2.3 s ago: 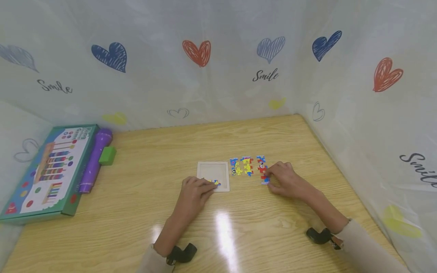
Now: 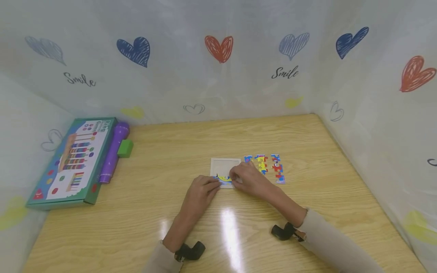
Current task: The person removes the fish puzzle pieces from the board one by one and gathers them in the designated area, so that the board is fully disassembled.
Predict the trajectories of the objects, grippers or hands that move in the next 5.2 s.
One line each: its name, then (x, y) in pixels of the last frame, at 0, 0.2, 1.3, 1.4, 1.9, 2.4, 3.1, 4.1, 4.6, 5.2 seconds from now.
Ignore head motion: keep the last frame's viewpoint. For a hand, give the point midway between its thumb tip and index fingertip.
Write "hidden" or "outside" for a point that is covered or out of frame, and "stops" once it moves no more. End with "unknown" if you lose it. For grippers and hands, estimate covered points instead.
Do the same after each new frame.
blue and yellow puzzle edge piece: (226, 180) (226, 180) (230, 178) (231, 178) (237, 178) (244, 177) (254, 178) (263, 179) stops
right hand: (231, 182) (232, 182) (237, 179) (238, 179) (244, 178) (251, 178) (261, 178) (270, 179) stops

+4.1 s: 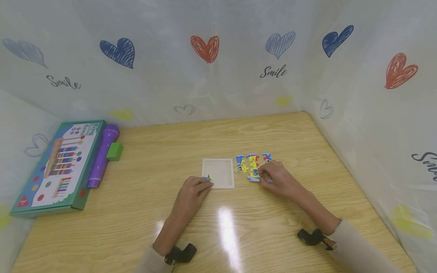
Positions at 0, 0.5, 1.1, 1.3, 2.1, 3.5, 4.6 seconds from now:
right hand: (261, 178) (263, 178) (263, 179) (263, 179) (243, 179) (211, 179) (213, 178)

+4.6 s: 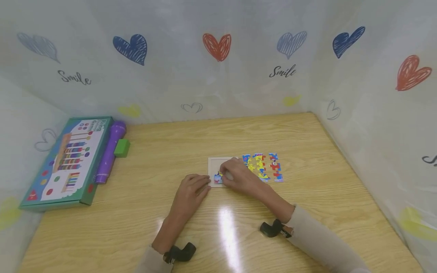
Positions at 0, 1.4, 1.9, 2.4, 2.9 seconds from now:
light blue puzzle corner piece with pink spot: (218, 179) (241, 178) (246, 178) stops
right hand: (221, 177) (245, 176) (250, 176) stops

